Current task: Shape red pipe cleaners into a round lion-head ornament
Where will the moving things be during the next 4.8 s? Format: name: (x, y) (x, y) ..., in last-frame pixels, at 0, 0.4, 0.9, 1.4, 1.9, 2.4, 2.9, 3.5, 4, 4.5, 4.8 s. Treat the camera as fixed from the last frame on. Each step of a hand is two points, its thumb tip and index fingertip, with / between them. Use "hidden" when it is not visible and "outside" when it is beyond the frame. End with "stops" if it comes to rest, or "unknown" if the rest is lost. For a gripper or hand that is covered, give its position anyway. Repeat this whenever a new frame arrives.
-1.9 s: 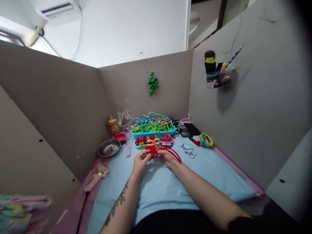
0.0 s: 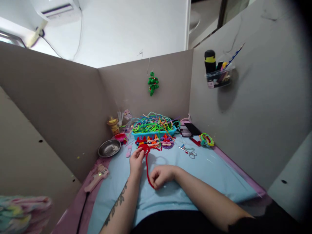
red pipe-cleaner ornament: (145, 148) (145, 148) (146, 149) (147, 149) (148, 149) (149, 149) stops
left hand: (144, 151)/(143, 148) (143, 150)/(141, 147) (147, 152)/(146, 149) (145, 151)/(143, 148) (149, 153)/(148, 150) (150, 154)/(148, 150) (150, 153)/(148, 149) (150, 154)/(149, 149) stops
right hand: (156, 186)/(155, 187) (152, 157)/(153, 158) (150, 162)/(146, 163) (158, 152)/(155, 144) (155, 151)/(154, 151) (154, 151)/(154, 153) (154, 151)/(154, 153) (154, 152)/(154, 153) (154, 152)/(153, 154) (154, 152)/(154, 153) (156, 151)/(156, 150)

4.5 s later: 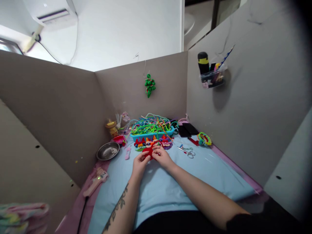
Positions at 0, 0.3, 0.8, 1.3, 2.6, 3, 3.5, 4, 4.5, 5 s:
left hand: (151, 157)/(149, 152) (150, 156)/(148, 152) (150, 156)/(148, 152) (151, 157)/(150, 153) (151, 157)/(151, 153) (153, 160)/(153, 154) (146, 155)/(143, 149) (150, 156)/(147, 150) (150, 157)/(147, 151) (150, 161)/(154, 159)
right hand: (153, 154)/(152, 155) (154, 152)/(154, 151) (154, 153)/(153, 155) (154, 154)/(153, 158) (152, 155)/(154, 157) (149, 157)/(149, 158) (151, 152)/(153, 155) (153, 151)/(155, 153) (151, 154)/(155, 156) (148, 159)/(148, 161)

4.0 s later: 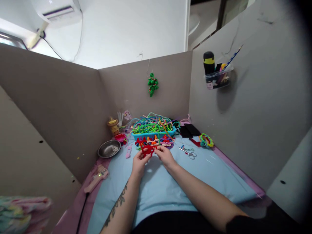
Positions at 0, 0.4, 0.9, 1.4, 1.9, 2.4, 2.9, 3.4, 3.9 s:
left hand: (151, 155)/(148, 149) (151, 156)/(149, 150) (151, 160)/(155, 158) (150, 157)/(149, 152) (152, 158)/(148, 147) (153, 156)/(150, 150) (152, 155)/(151, 150) (151, 155)/(150, 148) (150, 155)/(145, 148)
right hand: (155, 150)/(157, 152) (153, 153)/(156, 156) (149, 158)/(149, 160) (145, 178)/(140, 179) (148, 165)/(143, 164) (163, 141)/(163, 143) (154, 149)/(156, 152) stops

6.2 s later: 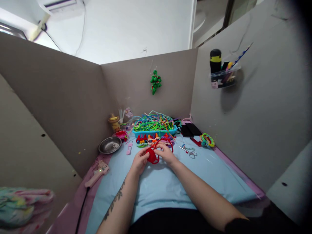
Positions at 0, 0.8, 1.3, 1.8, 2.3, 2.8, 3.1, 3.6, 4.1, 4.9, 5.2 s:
red pipe-cleaner ornament: (153, 155) (153, 147) (150, 147) (151, 147) (150, 147) (151, 146) (151, 146) (151, 147) (151, 146) (149, 148) (150, 149)

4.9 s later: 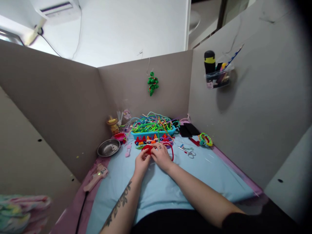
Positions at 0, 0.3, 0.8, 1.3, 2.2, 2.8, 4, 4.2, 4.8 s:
left hand: (151, 156)/(149, 149) (152, 157)/(151, 150) (150, 157)/(151, 151) (149, 156)/(148, 150) (149, 153)/(146, 148) (151, 155)/(148, 148) (147, 152)/(148, 152) (147, 152)/(148, 153) (153, 155)/(153, 154)

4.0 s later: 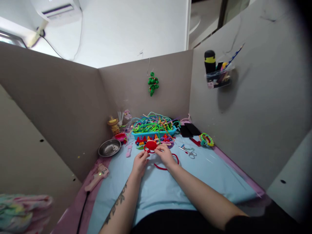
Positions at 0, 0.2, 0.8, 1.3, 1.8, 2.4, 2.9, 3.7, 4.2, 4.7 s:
red pipe-cleaner ornament: (151, 146) (150, 147) (149, 148) (150, 146) (150, 147) (150, 147) (149, 152) (141, 153) (140, 153) (143, 153)
left hand: (148, 152)/(149, 152) (148, 152)/(149, 154) (153, 155)/(154, 154) (149, 154)/(142, 146) (149, 154)/(142, 146) (149, 153)/(144, 148) (151, 156)/(144, 145) (144, 153)/(139, 147) unknown
right hand: (155, 150)/(156, 151) (154, 151)/(154, 153) (154, 150)/(154, 152) (156, 149)/(155, 149) (155, 150)/(155, 152) (156, 150)/(155, 150) (156, 152)/(153, 153) (156, 157)/(151, 155) (160, 146)/(165, 142) (164, 142)/(162, 144)

